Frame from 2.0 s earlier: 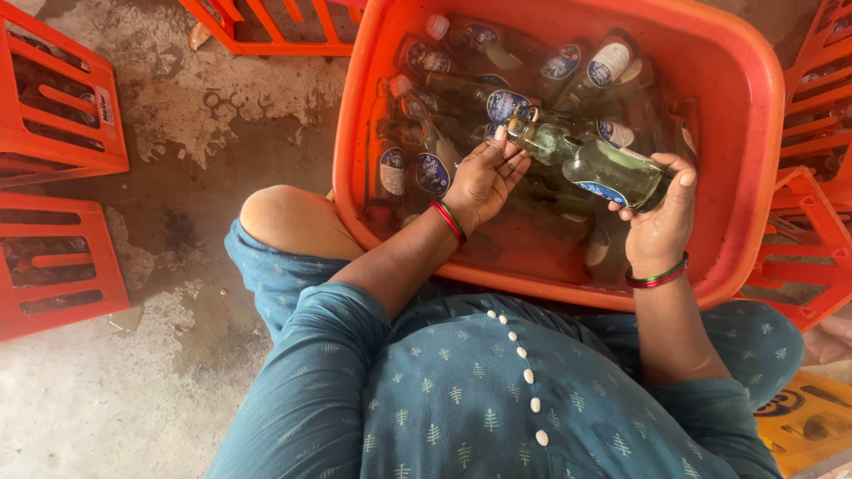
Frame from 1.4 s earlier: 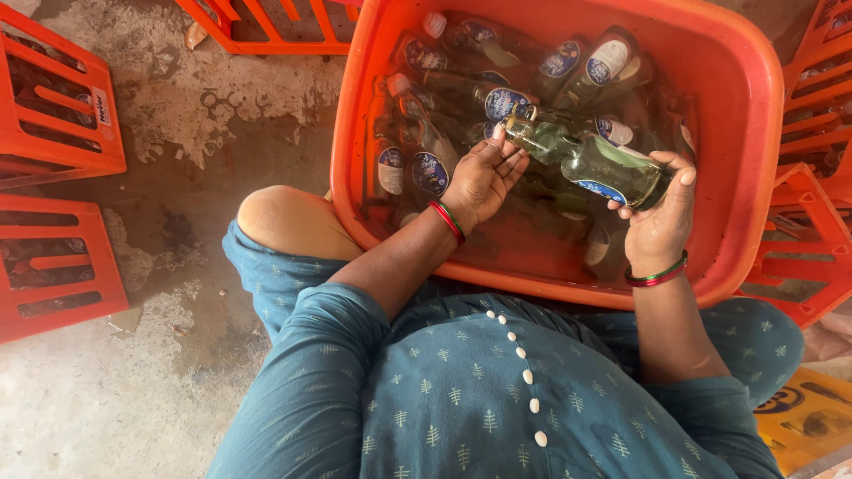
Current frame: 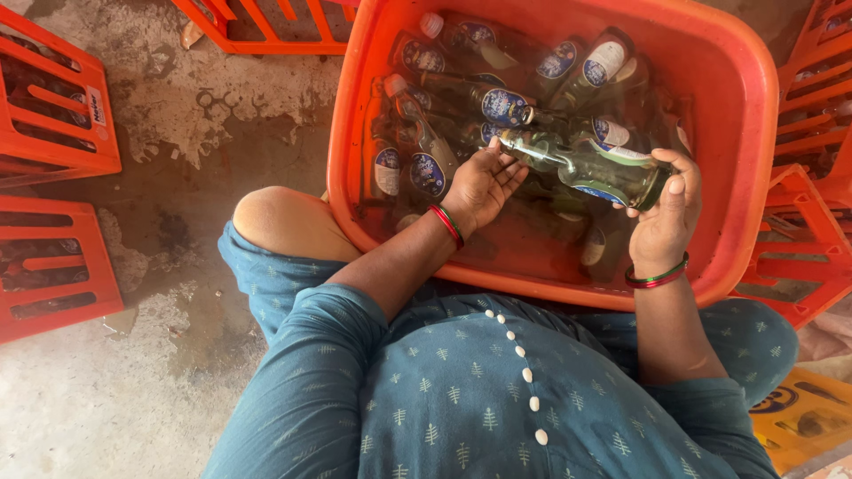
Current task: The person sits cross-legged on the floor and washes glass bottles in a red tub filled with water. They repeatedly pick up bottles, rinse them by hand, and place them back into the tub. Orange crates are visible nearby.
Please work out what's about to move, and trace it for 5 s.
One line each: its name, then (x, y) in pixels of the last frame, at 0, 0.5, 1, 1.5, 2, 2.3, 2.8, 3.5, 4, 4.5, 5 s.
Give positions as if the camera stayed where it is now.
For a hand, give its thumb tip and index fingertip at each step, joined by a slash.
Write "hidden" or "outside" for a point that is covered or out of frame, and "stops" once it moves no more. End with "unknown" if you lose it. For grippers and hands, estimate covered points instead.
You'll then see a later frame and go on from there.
glass bottle with blue label: (591, 168) (593, 164) (588, 161) (586, 162) (586, 163) (573, 162) (573, 192) (536, 227) (533, 233) (535, 231) (556, 201)
left hand: (496, 138)/(511, 143) (498, 131)/(504, 148) (495, 130)/(508, 142) (496, 131)/(504, 155) (492, 131)/(504, 150) (500, 143)/(500, 147) (504, 166)/(498, 153) (471, 216)/(471, 197) (487, 219)/(478, 211) (487, 220)/(471, 220) (492, 187)/(481, 168)
right hand: (683, 182)/(657, 160) (692, 169)/(654, 158) (662, 171)/(662, 145) (654, 171)/(658, 148) (644, 172)/(652, 145) (614, 172)/(631, 142) (594, 236)/(607, 184) (567, 260)/(565, 224) (566, 264)/(555, 224) (567, 265)/(562, 222) (578, 239)/(581, 188)

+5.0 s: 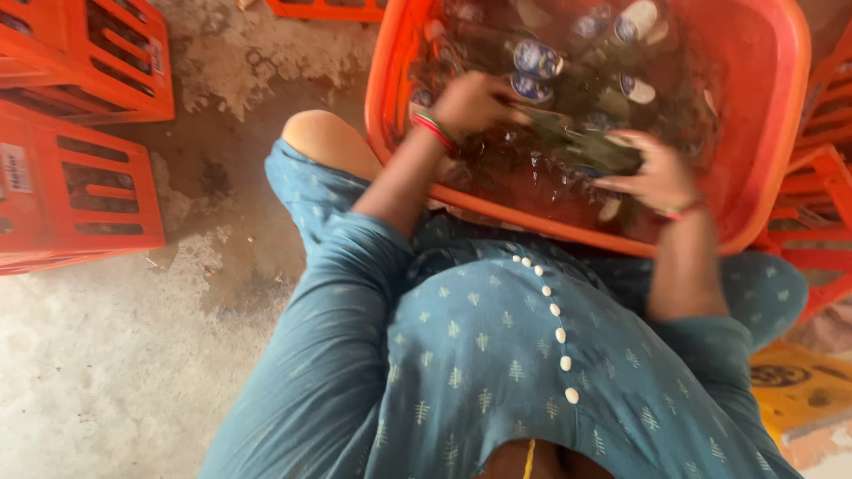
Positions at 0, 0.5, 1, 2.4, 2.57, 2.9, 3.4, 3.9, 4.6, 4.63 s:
glass bottle with blue label: (583, 145) (604, 129) (675, 31) (660, 33) (654, 35) (663, 29) (687, 49) (696, 52) (672, 55) (672, 52)
left hand: (524, 127)/(514, 111) (543, 100)/(535, 84) (549, 81)/(546, 82) (527, 71)/(567, 85) (528, 75)/(563, 90) (517, 81)/(556, 90) (540, 79)/(539, 77) (545, 86)/(541, 84) (545, 81)/(569, 107) (546, 80)/(568, 107)
right hand: (601, 184)/(609, 135) (628, 173)/(645, 120) (723, 32)/outside outside outside outside (757, 8)/outside (773, 13)/outside (731, 14)/outside (729, 14)/outside

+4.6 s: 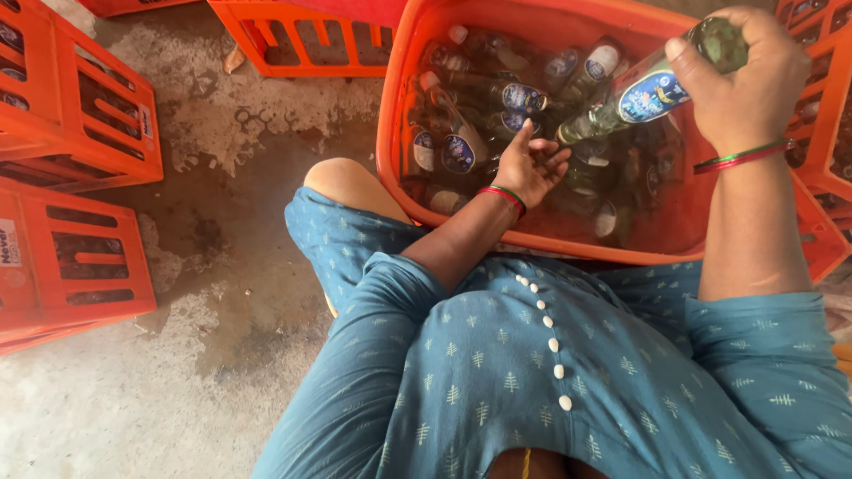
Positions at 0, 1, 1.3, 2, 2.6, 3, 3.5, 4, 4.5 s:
glass bottle with blue label: (643, 93) (633, 107) (630, 107) (632, 104) (635, 106) (633, 106) (632, 107) (631, 110) (635, 114)
right hand: (685, 61)/(707, 43) (675, 70)/(698, 53) (667, 71)/(688, 55) (672, 68)/(691, 50) (676, 69)/(695, 52) (675, 74)/(694, 56) (672, 73)/(688, 56) (673, 76)/(689, 59) (676, 81)/(693, 63)

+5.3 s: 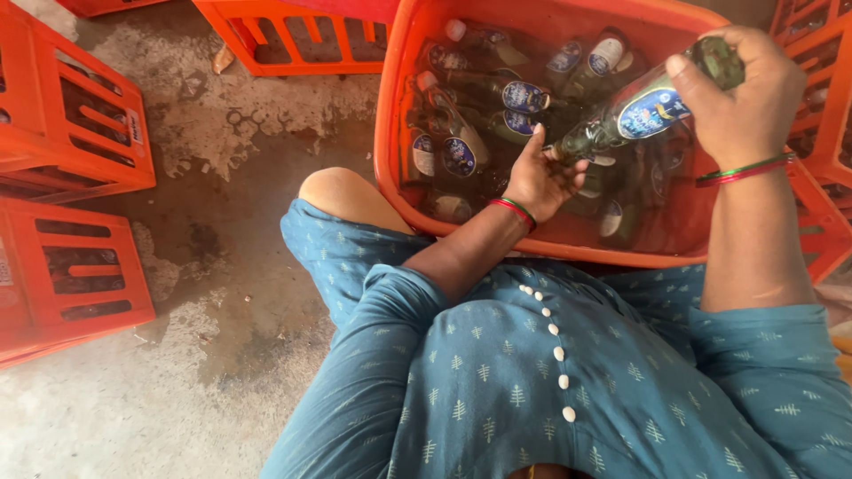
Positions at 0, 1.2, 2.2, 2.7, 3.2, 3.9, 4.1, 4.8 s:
glass bottle with blue label: (642, 109) (616, 177) (565, 205) (561, 201) (603, 154) (633, 145) (633, 141) (651, 140)
left hand: (530, 126)/(559, 150) (540, 206)/(550, 170) (507, 199)/(502, 191) (504, 200)/(503, 192) (547, 120)/(528, 113) (585, 137)/(567, 119) (584, 133)/(574, 117) (555, 132)/(556, 132)
right hand: (687, 73)/(705, 56) (667, 146)/(664, 147) (601, 238)/(601, 220) (588, 237)/(589, 210) (629, 167)/(632, 142) (686, 132)/(669, 125) (678, 130)/(657, 142) (728, 125)/(713, 126)

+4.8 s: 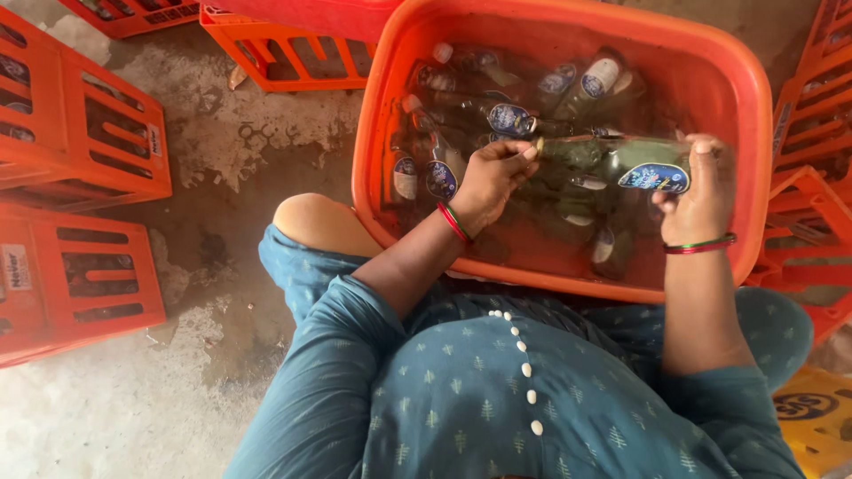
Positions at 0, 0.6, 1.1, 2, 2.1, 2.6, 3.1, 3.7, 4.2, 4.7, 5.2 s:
glass bottle with blue label: (628, 161) (635, 172) (637, 174) (642, 178) (640, 177) (629, 186) (628, 187) (625, 188) (622, 188) (620, 187) (617, 162)
left hand: (531, 151)/(533, 150) (527, 170)/(516, 162) (531, 178)/(528, 167) (533, 183)/(535, 166) (534, 184)/(536, 169) (534, 188)/(538, 179) (532, 187)/(537, 177) (532, 191)/(538, 182) (532, 193)/(537, 182) (523, 188)/(529, 174) (517, 160)/(518, 133)
right hand: (708, 146)/(694, 147) (707, 149)/(703, 148) (711, 167)/(716, 143) (716, 188)/(749, 142) (708, 186)/(741, 142) (681, 191)/(698, 154) (676, 190)/(698, 154) (674, 191)/(696, 153) (669, 193)/(692, 154) (673, 190)/(696, 154) (718, 159)/(704, 143)

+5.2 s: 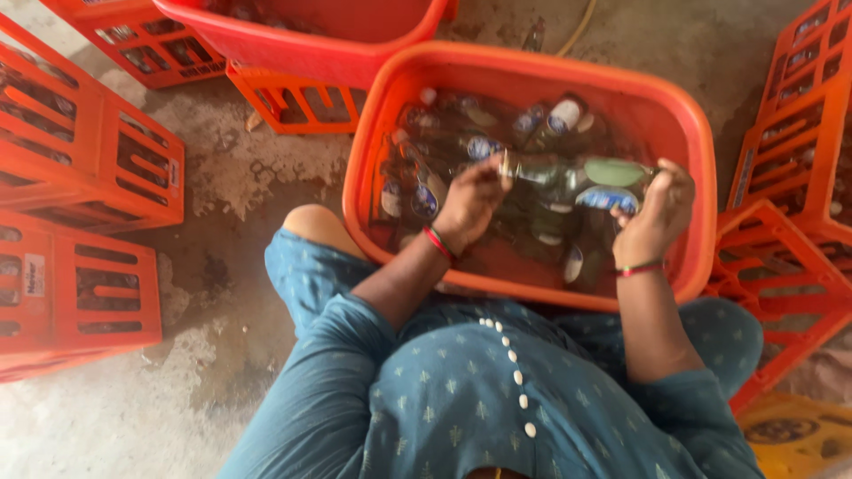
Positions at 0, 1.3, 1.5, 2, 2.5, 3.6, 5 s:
glass bottle with blue label: (587, 182) (573, 169) (614, 202) (768, 230) (764, 246) hidden hidden
left hand: (503, 183)/(504, 160) (587, 212)/(563, 145) (587, 231)/(600, 167) (576, 211)/(589, 169) (431, 203)/(429, 188) (451, 198)/(454, 183) (467, 220)/(476, 200)
right hand: (667, 176)/(659, 165) (629, 177)/(612, 165) (636, 173)/(649, 160) (809, 227)/(836, 231) (783, 238)/(797, 249) (784, 270)/(776, 263) (551, 220)/(542, 203)

